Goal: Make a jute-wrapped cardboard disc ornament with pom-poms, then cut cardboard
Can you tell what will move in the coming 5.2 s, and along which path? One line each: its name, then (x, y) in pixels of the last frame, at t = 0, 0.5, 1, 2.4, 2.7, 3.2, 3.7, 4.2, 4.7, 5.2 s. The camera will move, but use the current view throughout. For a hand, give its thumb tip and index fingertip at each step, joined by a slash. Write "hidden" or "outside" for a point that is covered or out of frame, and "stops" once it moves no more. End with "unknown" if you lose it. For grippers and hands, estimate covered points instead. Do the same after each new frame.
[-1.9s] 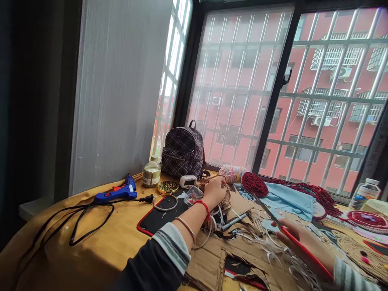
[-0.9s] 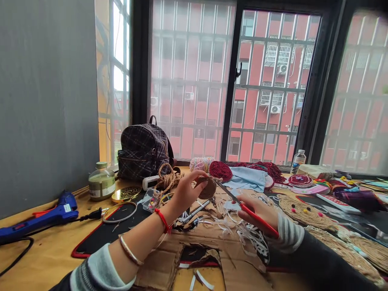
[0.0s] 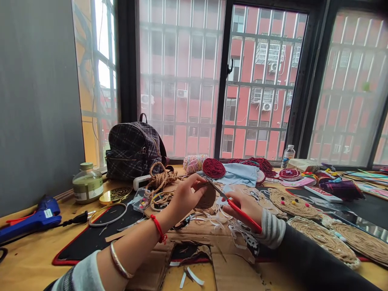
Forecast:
small jute-wrapped cardboard disc: (205, 196) (205, 197) (211, 207) (215, 216) (213, 216) stops
left hand: (206, 188)/(206, 185) (206, 189)/(205, 184) (211, 200)/(213, 193) (217, 207)/(216, 210) (216, 204)/(214, 208) (217, 206)/(215, 209) (215, 203)/(217, 203) (217, 202)/(216, 207) (219, 203)/(215, 210) (218, 199)/(213, 209)
right hand: (219, 207)/(222, 205) (225, 201)/(231, 199) (231, 197)/(229, 195) (219, 207)/(219, 211) (219, 206)/(219, 211) (217, 207)/(220, 210) (218, 209)/(221, 210) stops

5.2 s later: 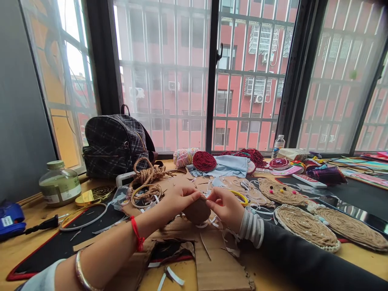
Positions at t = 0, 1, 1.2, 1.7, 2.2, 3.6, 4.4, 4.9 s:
left hand: (203, 193)/(199, 204) (197, 200)/(200, 206) (198, 201)/(200, 205) (199, 197)/(194, 207) (200, 203)/(197, 208) (204, 198)/(205, 202) (202, 197)/(204, 200) (201, 194)/(201, 201)

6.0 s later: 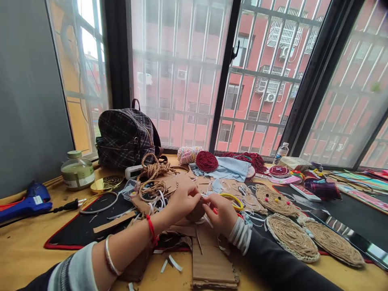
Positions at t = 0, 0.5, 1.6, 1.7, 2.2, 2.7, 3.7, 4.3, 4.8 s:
small jute-wrapped cardboard disc: (196, 210) (200, 210) (200, 216) (200, 216) (201, 214) (199, 205) (202, 204) (203, 208) (202, 208)
left hand: (201, 194)/(199, 200) (205, 198)/(204, 202) (204, 204)/(203, 208) stops
right hand: (205, 203)/(204, 206) (206, 206)/(209, 207) (203, 210)/(205, 217) (204, 208)/(204, 217) (203, 208)/(204, 217) (207, 201)/(210, 213) (214, 191)/(212, 188) (210, 197)/(207, 201) (207, 199)/(205, 201)

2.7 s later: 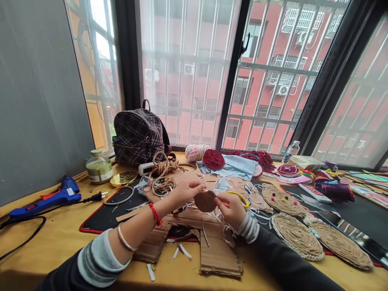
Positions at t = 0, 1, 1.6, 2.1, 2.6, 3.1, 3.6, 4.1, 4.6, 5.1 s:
small jute-wrapped cardboard disc: (206, 201) (209, 201) (209, 204) (209, 205) (211, 205) (207, 204) (210, 208) (212, 211) (213, 206) (214, 210)
right hand: (213, 199)/(216, 209) (220, 190)/(218, 186) (217, 194)/(214, 198) (213, 197)/(212, 198) (215, 196)/(216, 203) (215, 195)/(212, 195) (213, 197)/(214, 200) (215, 197)/(216, 202) (219, 193)/(218, 198) (219, 194)/(218, 200)

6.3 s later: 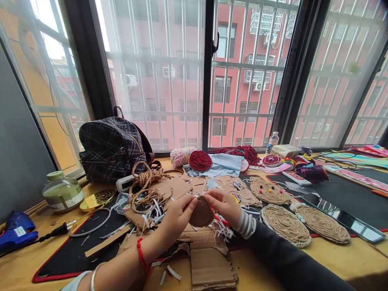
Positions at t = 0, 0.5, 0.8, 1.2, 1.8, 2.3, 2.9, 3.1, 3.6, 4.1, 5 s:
small jute-wrapped cardboard disc: (201, 212) (199, 208) (199, 208) (199, 205) (195, 202) (195, 200) (195, 198) (196, 198) (199, 200) (199, 204) (194, 194)
left hand: (197, 200)/(198, 210) (195, 196)/(197, 205) (194, 197)/(195, 207) (194, 196)/(196, 204) (190, 193)/(193, 197) (190, 192)/(191, 199) (189, 191)/(192, 196) (191, 193)/(193, 198) (196, 195)/(194, 187) (194, 196)/(194, 188) (198, 200)/(194, 187)
right hand: (203, 197)/(203, 202) (206, 197)/(200, 202) (202, 200)/(198, 203) (203, 199)/(199, 201) (205, 197)/(201, 203) (203, 199)/(206, 205) (204, 198)/(204, 205) (204, 196)/(205, 202) (207, 195)/(210, 201) (211, 203)/(203, 191) (205, 202)/(203, 189)

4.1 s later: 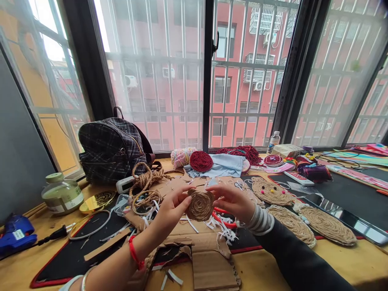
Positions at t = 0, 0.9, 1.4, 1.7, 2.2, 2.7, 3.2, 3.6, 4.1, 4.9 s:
small jute-wrapped cardboard disc: (200, 205) (195, 195) (193, 196) (191, 198) (191, 200) (192, 202) (192, 201) (192, 202) (193, 204) (194, 205)
left hand: (195, 197)/(195, 189) (199, 202)/(195, 188) (203, 204)/(192, 184) (203, 206)/(196, 189) (205, 208)/(196, 191) (207, 213)/(197, 194) (205, 212)/(199, 197) (206, 213)/(201, 201) (205, 218)/(200, 205) (205, 222)/(202, 204)
right hand: (212, 204)/(204, 192) (206, 204)/(204, 190) (205, 203)/(204, 204) (204, 206)/(204, 207) (206, 208)/(205, 206) (205, 209)/(205, 211) (205, 211)/(207, 213) (203, 211)/(206, 215) (205, 211)/(206, 217) (208, 219)/(207, 210)

